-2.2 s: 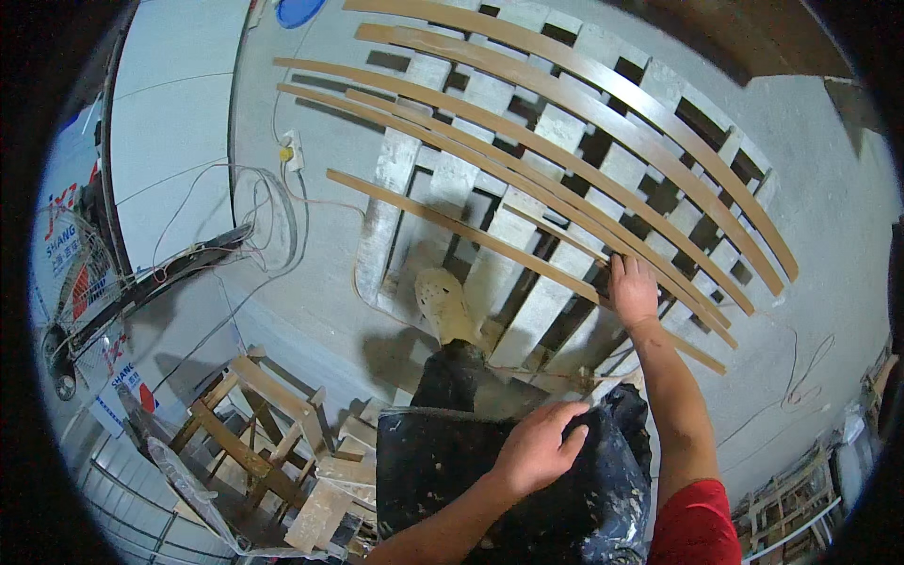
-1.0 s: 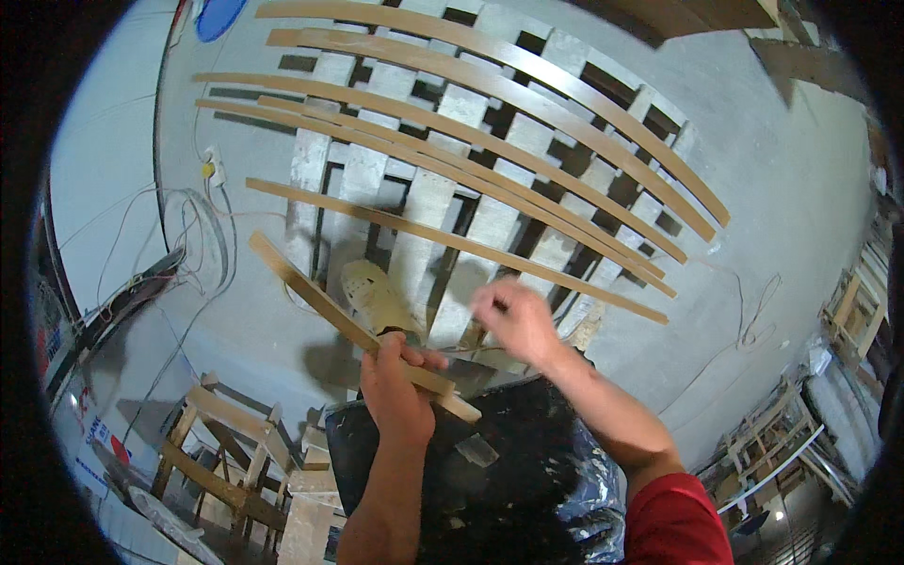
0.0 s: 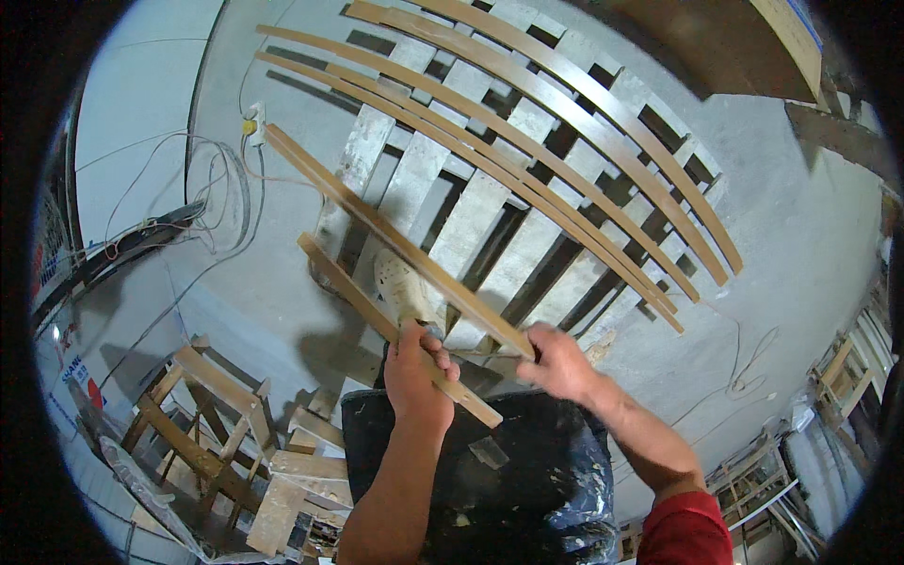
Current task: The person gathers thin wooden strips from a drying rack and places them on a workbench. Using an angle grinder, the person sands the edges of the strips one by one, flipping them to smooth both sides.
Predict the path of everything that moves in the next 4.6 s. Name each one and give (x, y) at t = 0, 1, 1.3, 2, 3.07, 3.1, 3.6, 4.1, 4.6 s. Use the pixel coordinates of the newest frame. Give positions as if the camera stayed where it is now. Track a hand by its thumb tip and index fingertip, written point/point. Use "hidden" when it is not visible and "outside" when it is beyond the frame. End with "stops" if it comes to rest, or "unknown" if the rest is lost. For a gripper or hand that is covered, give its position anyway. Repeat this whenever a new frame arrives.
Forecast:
short wooden strip: (393, 336) (346, 300) (330, 288) (324, 284) (315, 277) (315, 274) (324, 281) (284, 301) hidden
long thin wooden strip: (459, 294) (375, 329) (388, 357) (354, 333) (347, 330) (348, 329) (356, 334) (375, 354) hidden
bundle of long wooden strips: (508, 172) (508, 172) (508, 172) (503, 173) (520, 148) (522, 148) (527, 157) (601, 333) hidden
left hand: (405, 322)/(417, 332) (398, 324)/(407, 340) (388, 328)/(400, 344) (395, 327)/(393, 332) (378, 322)/(385, 316) (377, 321)/(384, 315) (376, 320)/(386, 325) (354, 320)/(364, 341) unknown
right hand: (521, 368)/(525, 345) (471, 422)/(478, 378) (539, 257)/(553, 232) (527, 199)/(532, 186) (531, 170)/(537, 144) (530, 170)/(537, 144) (534, 177)/(539, 163) (645, 412)/(657, 376) unknown

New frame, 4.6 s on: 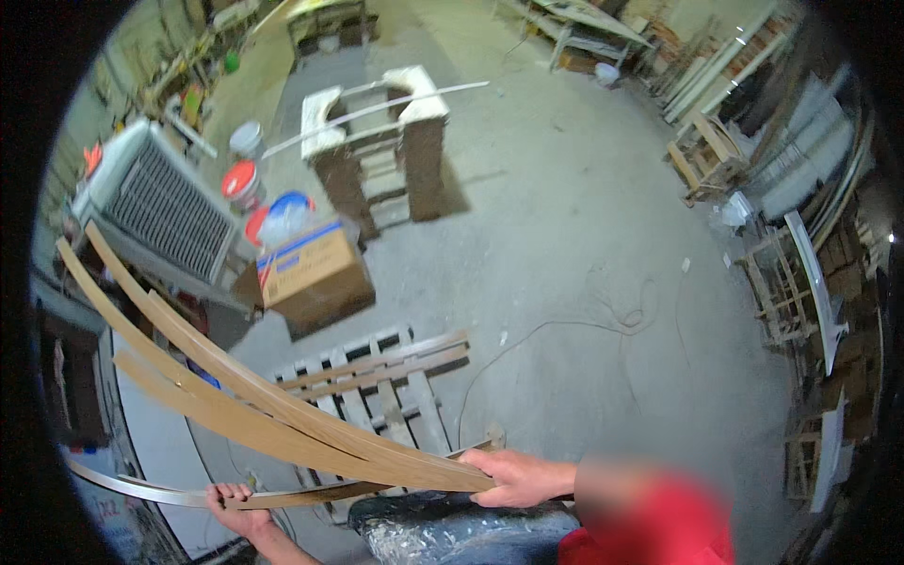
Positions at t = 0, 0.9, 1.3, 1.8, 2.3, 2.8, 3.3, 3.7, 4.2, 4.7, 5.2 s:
long thin wooden strip: (261, 500) (398, 186) (500, 70) (535, 21) (558, 14) (575, 37) (577, 40) stops
bundle of long wooden strips: (332, 438) (731, 220) (737, 169) (702, 94) (669, 57) (658, 40) (649, 30) (642, 25) stops
left hand: (207, 484)/(218, 491) (421, 81)/(419, 73) (574, 11)/(570, 9) outside (591, 9)/(591, 9) (591, 21)/(587, 21) (589, 23)/(586, 23) stops
right hand: (476, 498)/(461, 469) (712, 311)/(713, 309) (719, 232)/(718, 231) (694, 135)/(697, 139) (664, 83)/(666, 88) (650, 59)/(653, 61) (640, 43)/(643, 46) (635, 33)/(637, 37) stops

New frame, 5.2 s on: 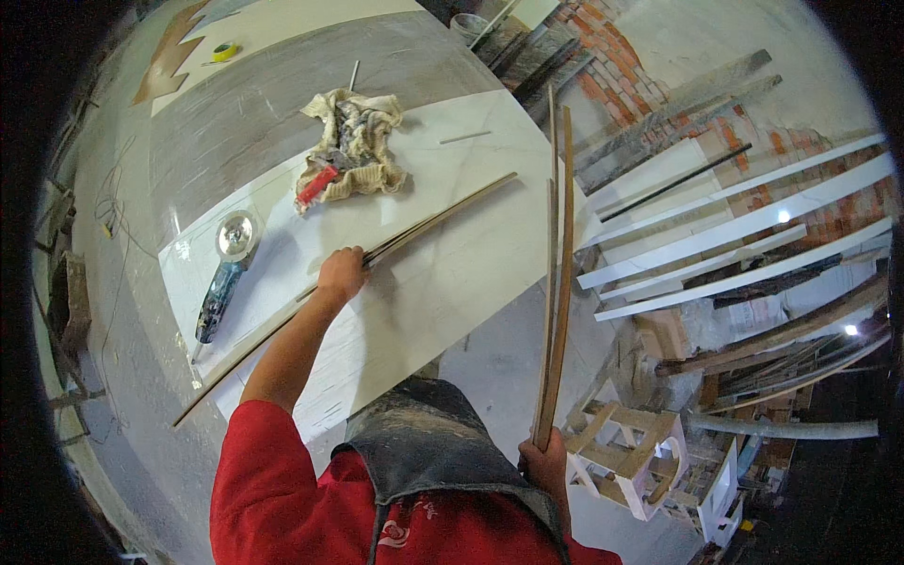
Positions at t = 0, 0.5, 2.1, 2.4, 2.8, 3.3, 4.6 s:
long thin wooden strip: (356, 267) (347, 267) (328, 298) stops
bundle of long wooden strips: (557, 297) (574, 299) (489, 417) (382, 393) (397, 349) (382, 341) (339, 373)
left hand: (365, 274)/(357, 264) (363, 273)/(354, 258) (426, 455)/(383, 394) (315, 465)/(290, 421) (271, 483)/(261, 459) (266, 466)/(259, 449) (254, 453)/(243, 436)
right hand: (523, 444)/(532, 435) (543, 425)/(553, 420) unknown

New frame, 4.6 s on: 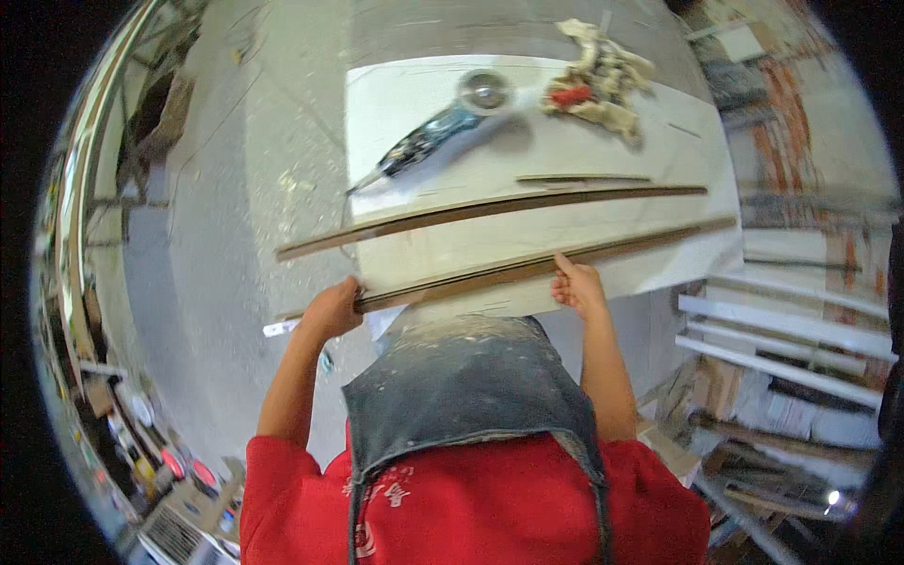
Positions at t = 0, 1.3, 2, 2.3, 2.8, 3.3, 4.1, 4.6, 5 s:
left hand: (358, 315)/(354, 292) (372, 292)/(367, 284) (351, 285)/(349, 283) (357, 289)/(353, 277) (291, 320)/(285, 305) (293, 318)/(289, 311) (320, 316)/(328, 312) (302, 317)/(305, 306) (283, 293)/(280, 284)
right hand: (559, 252)/(558, 272) (554, 254)/(553, 238) (555, 249)/(549, 234) (557, 248)/(550, 232) (554, 265)/(551, 249) (562, 265)/(562, 254) (566, 275)/(565, 260) (563, 270)/(564, 262) (562, 264)/(559, 240)

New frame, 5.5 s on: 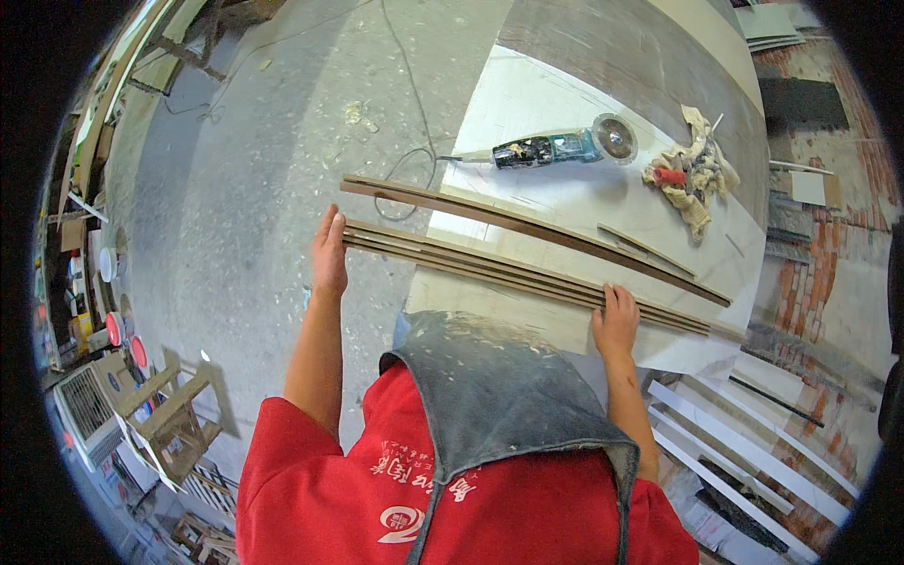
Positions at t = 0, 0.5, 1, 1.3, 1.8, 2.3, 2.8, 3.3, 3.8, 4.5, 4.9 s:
long thin wooden strip: (551, 232) (551, 232) (551, 232) (551, 232) (560, 242) (558, 245) (560, 242) (570, 245) (566, 240) (562, 226) (556, 218)
long thin wooden strip: hidden hidden hidden hidden hidden hidden hidden (589, 259) (629, 295) (778, 359) (771, 271)
bundle of long wooden strips: (534, 278) (536, 277) (537, 281) (555, 282) stops
left hand: (337, 216)/(339, 207) (330, 212)/(344, 207) (339, 210)/(357, 205) (339, 204)/(331, 184) (377, 200)/(377, 190) (378, 205)/(374, 197) (370, 201)/(364, 193) (365, 212)/(358, 198) (373, 201)/(360, 203) (378, 186)/(381, 162) (271, 176)/(257, 152)
right hand: (598, 313)/(608, 287) (603, 310)/(609, 287) (602, 312)/(608, 289) (596, 306)/(607, 282) (589, 267)/(598, 244) (591, 265)/(599, 243) (617, 275)/(617, 279) (596, 250)/(589, 254) (695, 292)/(691, 295) (887, 352)/(883, 349) (750, 292)/(754, 287)

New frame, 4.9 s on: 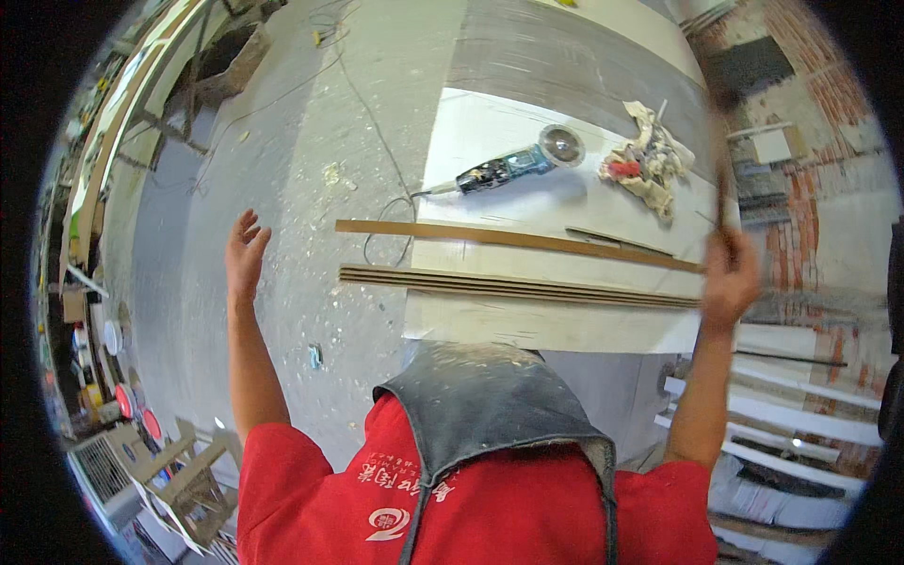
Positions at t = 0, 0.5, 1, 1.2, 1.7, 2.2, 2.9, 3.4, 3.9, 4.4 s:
long thin wooden strip: (530, 240) (530, 240) (530, 240) (530, 240) (530, 240) (530, 240) (532, 251) (548, 253) (510, 298) (527, 327)
long thin wooden strip: (726, 212) (523, 325) (571, 318) (572, 307) (546, 301) (528, 299) hidden hidden hidden hidden
left hand: (268, 231)/(253, 211) (269, 264)/(268, 257) (302, 282)/(300, 275) (303, 279)/(302, 274) (316, 282)/(318, 273) (344, 286)/(341, 276) (413, 231)/(409, 217) (388, 247)/(385, 237) (398, 308)/(395, 300) (419, 315)/(419, 307)
right hand: (712, 238)/(715, 233) (591, 346)/(587, 335) (592, 329)/(592, 323) (588, 321)/(589, 318) (595, 310)/(596, 307) (607, 312)/(613, 296) (601, 348)/(612, 335) (594, 301)/(597, 298) (623, 282)/(619, 283) (618, 315)/(613, 323)

